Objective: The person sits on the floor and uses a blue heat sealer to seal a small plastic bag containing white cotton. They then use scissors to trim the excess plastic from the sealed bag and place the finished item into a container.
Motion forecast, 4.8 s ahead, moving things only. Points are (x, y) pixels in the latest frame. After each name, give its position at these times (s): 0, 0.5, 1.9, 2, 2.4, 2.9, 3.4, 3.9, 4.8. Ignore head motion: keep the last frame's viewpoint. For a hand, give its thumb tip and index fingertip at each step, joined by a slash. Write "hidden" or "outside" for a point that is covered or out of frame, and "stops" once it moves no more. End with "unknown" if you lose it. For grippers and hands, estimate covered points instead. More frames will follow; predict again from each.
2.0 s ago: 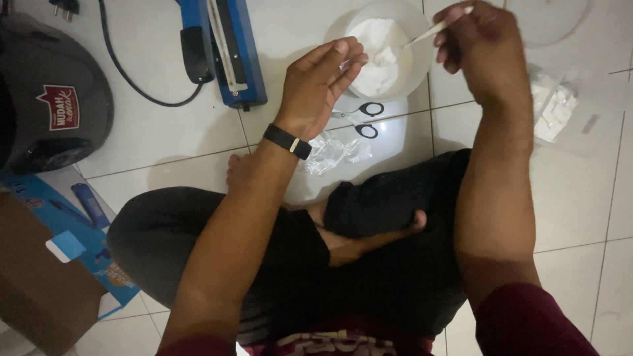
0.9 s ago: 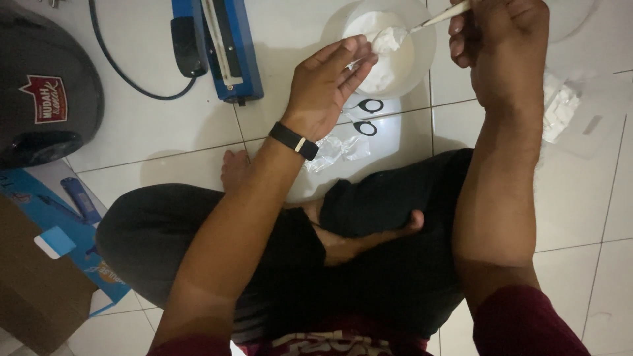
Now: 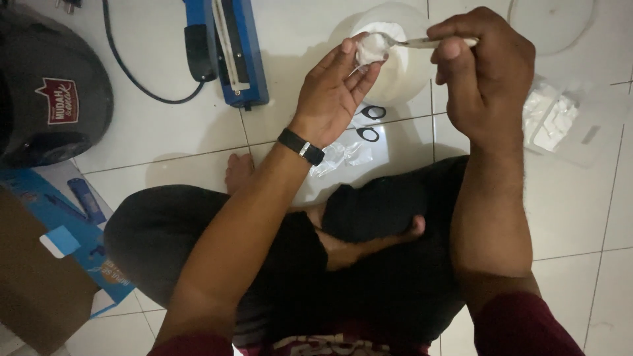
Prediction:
metal spoon with cream handle: (417, 43) (439, 39) (436, 34) (436, 32) (436, 28) (413, 48) hidden hidden hidden
small plastic bag of white filling: (369, 51) (365, 49) (372, 53) (372, 53) (373, 53) (362, 46) (367, 45) (375, 56) (389, 68)
left hand: (349, 47)/(365, 36) (342, 46)/(358, 36) (356, 53)/(367, 39) (356, 53)/(367, 39) (356, 54)/(365, 38) (348, 51)/(352, 32) (351, 53)/(353, 29) (362, 60)/(369, 39) (329, 38)/(345, 24)
right hand: (454, 37)/(434, 36) (501, 38)/(480, 31) (493, 6)/(470, 22) (490, 4)/(465, 23) (490, 6)/(472, 15) (446, 28)/(427, 32) (397, 50)/(396, 41) (383, 46)/(387, 48) (403, 48)/(406, 55)

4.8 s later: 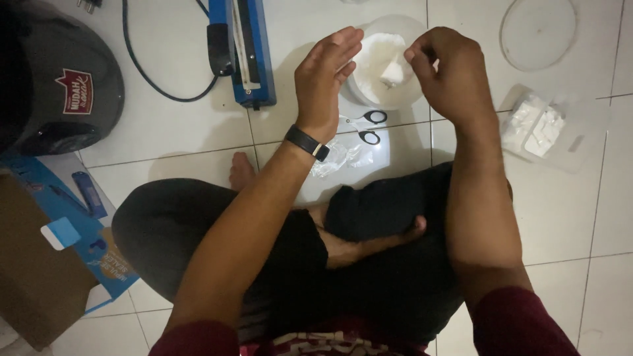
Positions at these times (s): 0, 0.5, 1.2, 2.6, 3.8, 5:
small plastic bag of white filling: (395, 72) (388, 89) (386, 81) (391, 53) (392, 70) (391, 69)
left hand: (342, 41)/(355, 30) (389, 76)/(394, 73) (383, 67)/(390, 66) (370, 46)/(381, 37) (386, 62)/(388, 50) (367, 53)/(376, 51)
right hand: (408, 54)/(411, 60) (395, 70)/(398, 75) (388, 65)/(394, 66) (399, 61)/(402, 68) (398, 58)/(401, 56) (406, 57)/(406, 60)

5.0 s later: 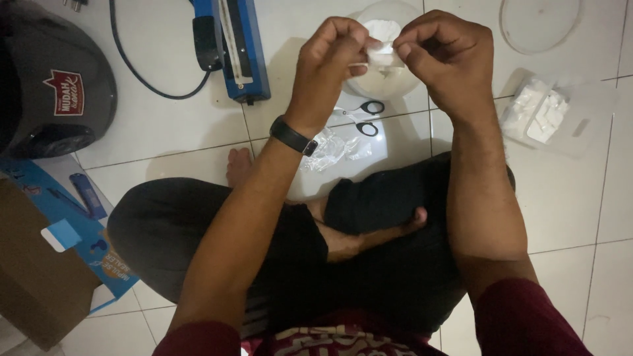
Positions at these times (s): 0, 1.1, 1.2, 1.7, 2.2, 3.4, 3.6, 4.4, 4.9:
small plastic bag of white filling: (384, 56) (386, 61) (386, 61) (381, 62) (380, 65) (379, 72) (380, 75) (391, 64) (385, 75)
left hand: (359, 41)/(368, 38) (380, 56)/(385, 48) (379, 55)/(386, 46) (376, 54)/(383, 46) (377, 54)/(382, 51) (382, 60)/(385, 59) (380, 61)/(383, 66) (351, 45)/(350, 48) (378, 64)/(380, 67)
right hand: (399, 44)/(400, 47) (400, 41)/(396, 44) (397, 43)/(395, 44) (391, 46)/(390, 44) (390, 48)/(392, 53) (387, 51)/(391, 60) (393, 61)/(391, 65) (408, 64)/(402, 65) (397, 66)/(394, 66)

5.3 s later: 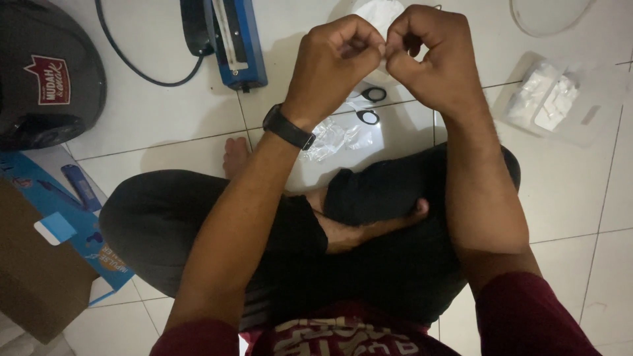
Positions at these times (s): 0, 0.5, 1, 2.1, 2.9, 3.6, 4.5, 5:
small plastic bag of white filling: (384, 61) (366, 45) (379, 47) (292, 71) (335, 106) (301, 75) (294, 87) (329, 95)
left hand: (379, 50)/(383, 51) (358, 32)/(359, 35) (370, 36)/(375, 37) (298, 63)/(304, 60) (231, 74)/(288, 58) (275, 73)/(302, 63) (294, 75)/(296, 72) (269, 65)/(300, 58)
right hand: (392, 53)/(391, 54) (415, 44)/(412, 43) (386, 32)/(390, 39) (301, 64)/(306, 66) (329, 82)/(329, 92) (317, 66)/(319, 71) (304, 73)/(307, 80) (342, 80)/(339, 87)

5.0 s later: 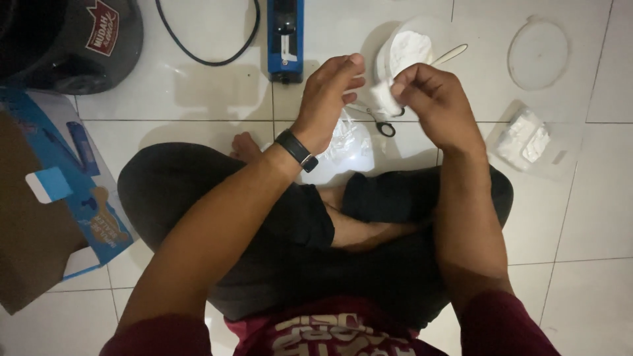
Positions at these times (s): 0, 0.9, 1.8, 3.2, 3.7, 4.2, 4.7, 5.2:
small plastic bag of white filling: (386, 97) (385, 95) (282, 51) (283, 49) (277, 36) (280, 37) (279, 35) (281, 32)
left hand: (353, 57)/(366, 61) (377, 80)/(378, 81) (288, 36)/(279, 25) (277, 31)/(279, 37) (274, 32)/(274, 26) (274, 30)/(275, 26) (279, 32)/(273, 31) (279, 32)/(272, 29)
right hand: (400, 86)/(397, 91) (412, 86)/(409, 81) (292, 42)/(292, 48) (295, 46)/(286, 42) (286, 47)/(289, 43) (284, 47)/(292, 44) (284, 48)/(290, 41) (304, 32)/(290, 20)

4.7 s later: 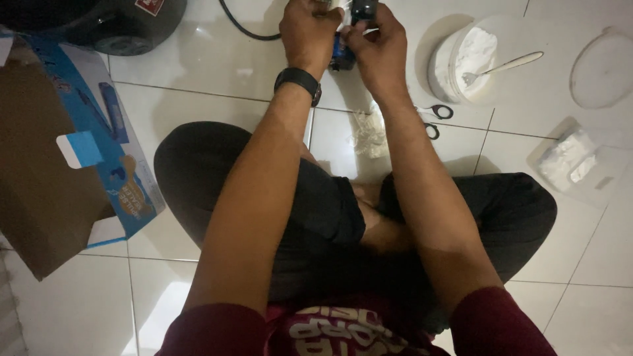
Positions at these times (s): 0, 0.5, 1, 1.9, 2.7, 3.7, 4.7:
small plastic bag of white filling: (342, 14) (343, 11) (343, 13) (336, 13) (342, 15) (420, 61) (483, 74)
left hand: (340, 10)/(333, 8) (341, 10)/(332, 6) (341, 7)/(335, 9) (331, 5)/(335, 6) (335, 5)/(336, 13) (412, 60)/(405, 61) (482, 88)/(489, 83)
right hand: (348, 30)/(356, 24) (395, 21)/(383, 5) (379, 31)/(360, 11) (366, 62)/(348, 38) (392, 55)/(386, 19) (440, 59)/(435, 62) (486, 84)/(483, 86)

